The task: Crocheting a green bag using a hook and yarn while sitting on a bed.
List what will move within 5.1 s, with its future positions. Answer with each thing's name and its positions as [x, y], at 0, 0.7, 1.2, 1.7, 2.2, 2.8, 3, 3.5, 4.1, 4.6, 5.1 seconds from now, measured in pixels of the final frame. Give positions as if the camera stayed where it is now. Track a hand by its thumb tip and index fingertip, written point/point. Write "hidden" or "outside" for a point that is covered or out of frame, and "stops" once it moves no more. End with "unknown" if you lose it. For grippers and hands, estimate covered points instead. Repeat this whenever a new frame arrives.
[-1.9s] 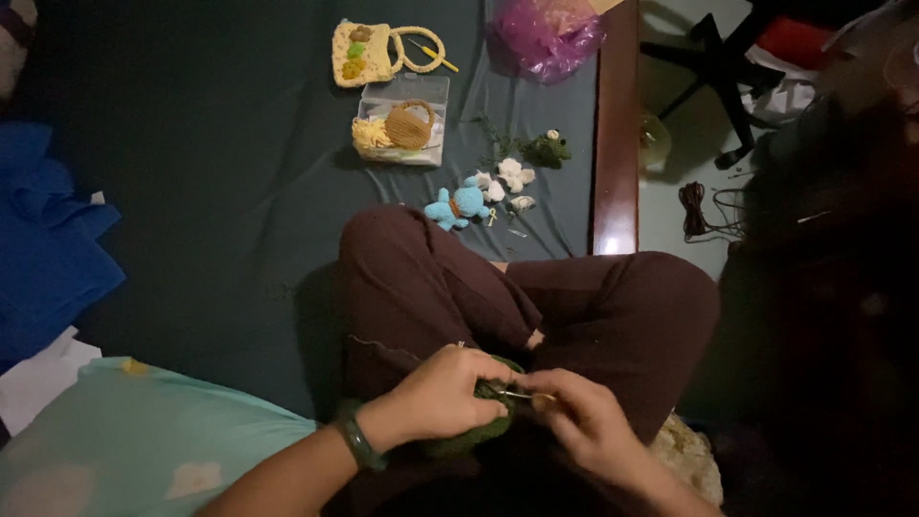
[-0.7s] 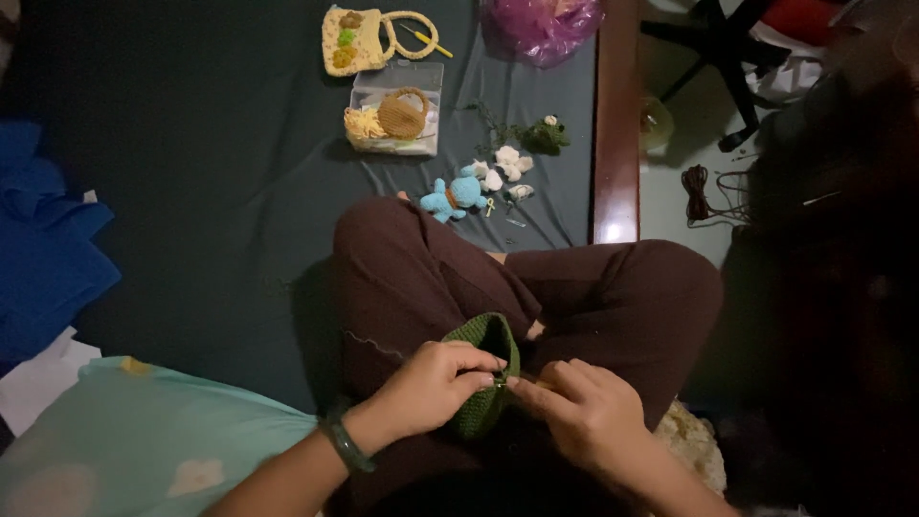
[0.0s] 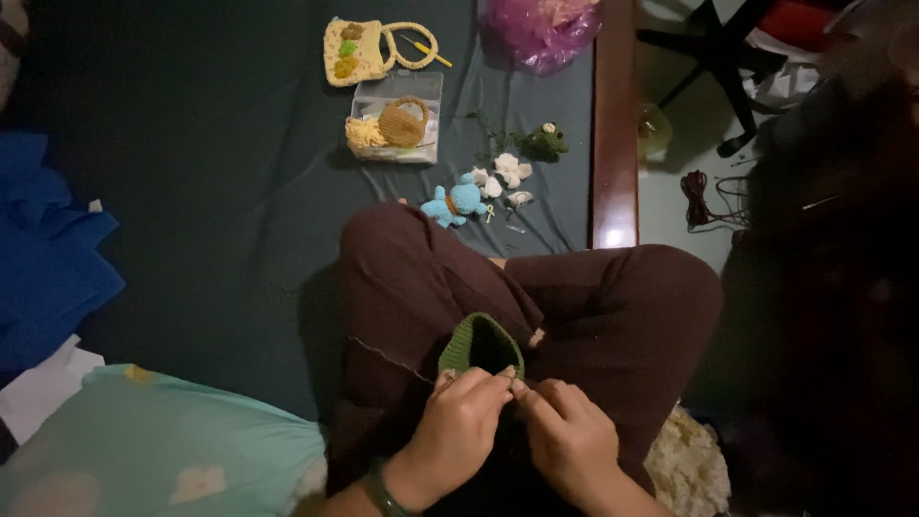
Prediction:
green crocheted bag: [481, 353] [489, 364] [475, 393] [477, 374] [481, 402] [475, 361] [479, 372] [483, 402] [461, 428] [473, 416] [470, 425]
yellow-handled crochet hook: [526, 386] [517, 379] [510, 394] [508, 387] [516, 389] [519, 377] [517, 375] [509, 378] [513, 390] [520, 391] [527, 392]
green yarn strand: [395, 360] [383, 355] [376, 354] [377, 358] [378, 359] [388, 358] [387, 360] [381, 360] stops
left hand: [503, 394]/[516, 375] [484, 369]/[494, 365] [468, 380]/[498, 375] [467, 380]/[496, 377] [489, 383]/[510, 373] [497, 369]/[513, 337] [501, 370]/[510, 335] [493, 373]/[507, 341] [485, 374]/[510, 376] [496, 381]/[519, 375] [501, 409]/[526, 355]
right hand: [540, 401]/[518, 381] [539, 388]/[508, 367] [535, 405]/[493, 391] [536, 407]/[490, 386] [530, 400]/[501, 382] [527, 379]/[510, 363] [524, 382]/[511, 369] [526, 392]/[505, 365] [532, 406]/[503, 377] [545, 400]/[507, 381] [536, 400]/[520, 388]

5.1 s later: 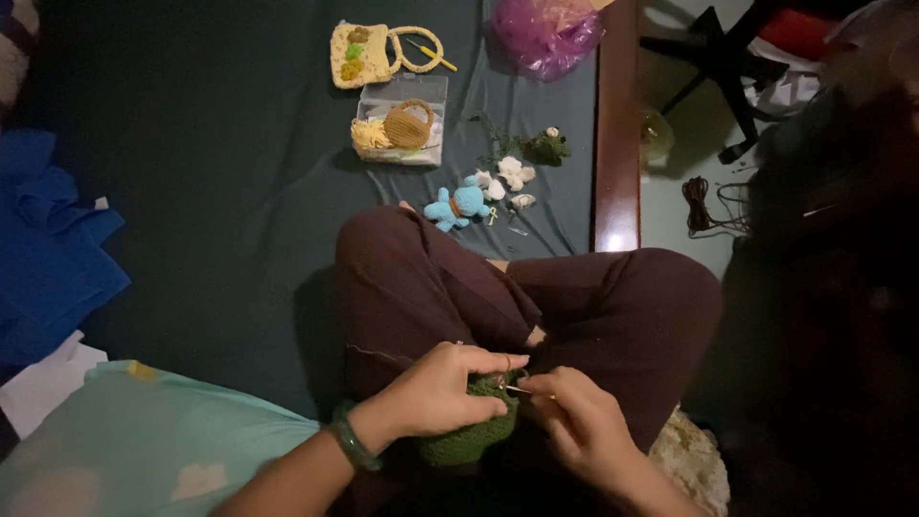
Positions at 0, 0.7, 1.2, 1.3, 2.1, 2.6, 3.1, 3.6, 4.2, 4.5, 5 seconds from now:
green crocheted bag: [474, 424] [476, 426] [491, 395] [488, 403] [487, 357] [505, 347] [494, 335] [497, 337] [500, 352] [506, 388] [518, 355]
yellow-handled crochet hook: [530, 392] [537, 410] [528, 390] [527, 391] [543, 398] [544, 375] [538, 372] [530, 368] [543, 382] [533, 402] [536, 398]
green yarn strand: [385, 355] [393, 353] [382, 356] [382, 356] [387, 361] [398, 362] [407, 362] [396, 361] [390, 362] [388, 365] [396, 368]
left hand: [504, 409]/[530, 355] [510, 428]/[542, 379] [496, 399]/[524, 361] [495, 399]/[520, 368] [496, 398]/[515, 376] [520, 374]/[527, 336] [519, 364]/[523, 338] [506, 355]/[497, 312] [501, 360]/[511, 344] [503, 378]/[507, 388] [515, 393]/[552, 355]
right hand: [539, 399]/[524, 388] [552, 409]/[531, 409] [535, 396]/[516, 385] [534, 398]/[516, 386] [538, 418]/[521, 391] [561, 382]/[527, 358] [552, 386]/[523, 362] [534, 387]/[528, 364] [560, 388]/[524, 370] [567, 416]/[524, 396] [554, 414]/[525, 391]

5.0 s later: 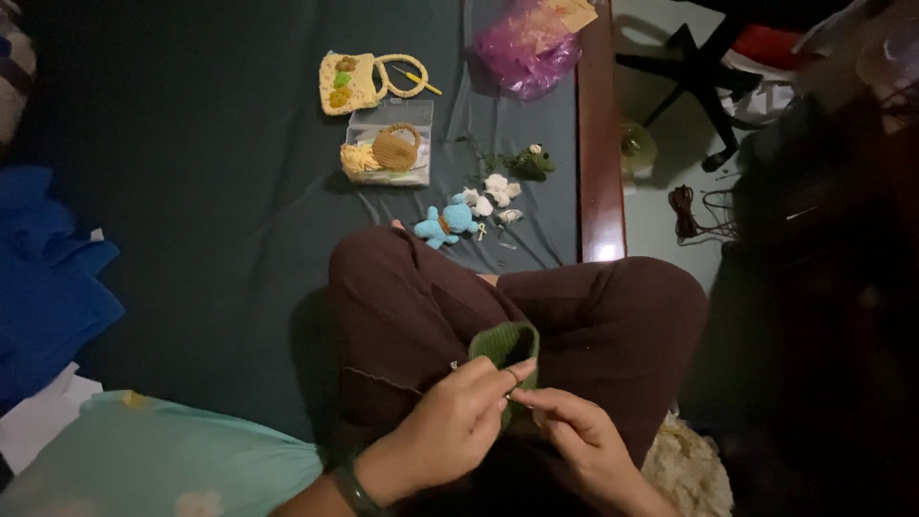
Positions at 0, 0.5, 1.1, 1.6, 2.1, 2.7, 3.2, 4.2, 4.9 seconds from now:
green crocheted bag: [503, 362] [507, 404] [491, 401] [498, 413] [502, 408] [504, 420] [496, 425] [487, 384] [486, 368]
yellow-handled crochet hook: [526, 405] [534, 386] [542, 396] [538, 408] [533, 419] [530, 396] [527, 413] [533, 401] [531, 403]
left hand: [502, 399]/[536, 360] [507, 378]/[523, 340] [503, 396]/[524, 354] [506, 414]/[533, 384] [494, 423]/[533, 414] [507, 384]/[526, 386] [501, 400]/[517, 407] [503, 416]/[531, 386] [505, 409]/[526, 382]
right hand: [544, 421]/[515, 398] [550, 400]/[537, 382] [541, 414]/[530, 395] [560, 415]/[535, 406] [546, 431]/[536, 415] [546, 405]/[521, 389] [537, 418]/[513, 408] [541, 407]/[518, 389] [537, 406]/[517, 382]

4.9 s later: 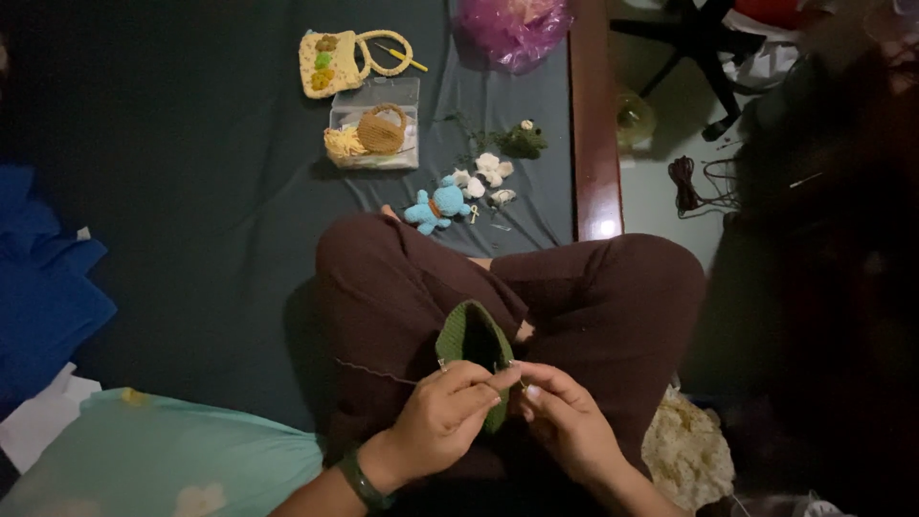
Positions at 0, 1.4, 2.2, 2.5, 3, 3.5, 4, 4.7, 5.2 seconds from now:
green crocheted bag: [475, 356] [478, 393] [472, 374] [473, 368] [483, 337] [474, 332] [483, 333] [476, 342] [481, 359]
yellow-handled crochet hook: [526, 388] [526, 399] [521, 404] [520, 401] [510, 381] [504, 377] [512, 374] [527, 379] [525, 379]
left hand: [496, 396]/[516, 369] [486, 406]/[503, 332] [478, 403]/[497, 339] [480, 403]/[497, 342] [487, 379]/[490, 353] [484, 375]/[486, 336] [494, 379]/[482, 357] [483, 372]/[492, 342] [497, 383]/[496, 342]
right hand: [531, 391]/[511, 367] [538, 404]/[505, 394] [535, 407]/[498, 394] [530, 401]/[495, 391] [531, 404]/[501, 371] [513, 395]/[492, 381] [517, 384]/[508, 376] [545, 388]/[519, 372] [526, 396]/[544, 405]

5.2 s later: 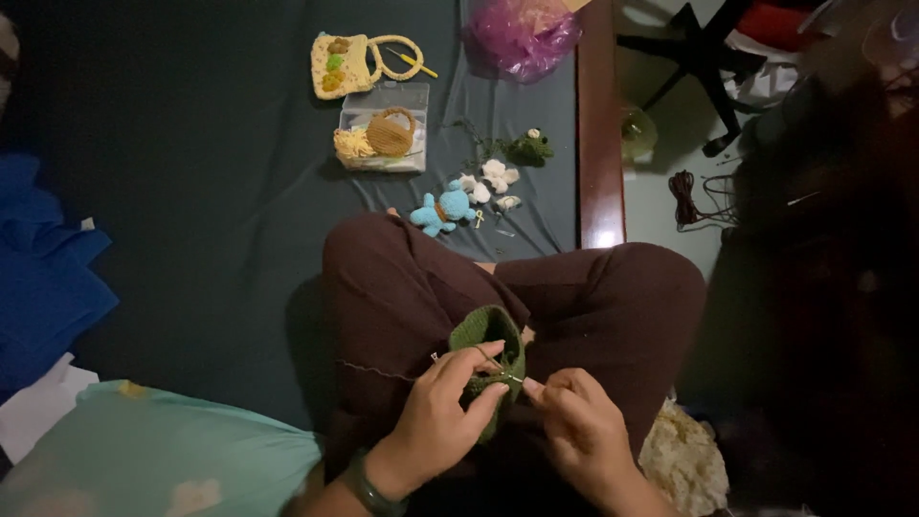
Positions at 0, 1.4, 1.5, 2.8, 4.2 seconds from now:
green crocheted bag: [487, 362] [477, 421] [475, 419] [502, 363] [500, 385]
yellow-handled crochet hook: [528, 383] [527, 394] [527, 393] [516, 386] [548, 360]
left hand: [502, 386]/[502, 346] [505, 405]/[513, 352] [504, 407]/[516, 357] [509, 403]/[515, 363] [522, 397]/[512, 400]
right hand: [530, 400]/[548, 409] [539, 400]/[530, 397] [551, 398]/[531, 389] [524, 400]/[500, 378] [542, 366]/[556, 381]

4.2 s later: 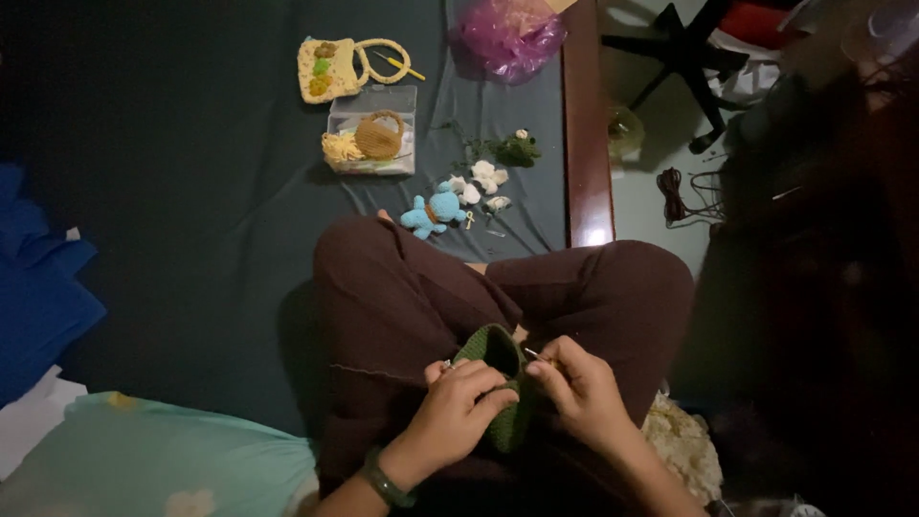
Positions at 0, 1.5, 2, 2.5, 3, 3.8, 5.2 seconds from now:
green crocheted bag: [492, 385] [519, 351] [483, 391] [486, 395] [496, 366] [511, 356] [487, 402]
yellow-handled crochet hook: [540, 359] [540, 406] [523, 412] [524, 405] [528, 396] [519, 391] [522, 391]
green yarn strand: [378, 373] [445, 429] [454, 362] [375, 359] stops
left hand: [514, 396]/[505, 400] [435, 459]/[423, 464] [437, 335]/[453, 299] [497, 379]/[505, 386] [476, 427]/[485, 431] [468, 372]/[492, 363] [491, 386]/[511, 354]
right hand: [533, 365]/[548, 379] [541, 389]/[532, 394] [502, 430]/[509, 430] [505, 423]/[510, 416] [516, 406]/[509, 402] [517, 400]/[503, 374] [511, 400]/[516, 385]

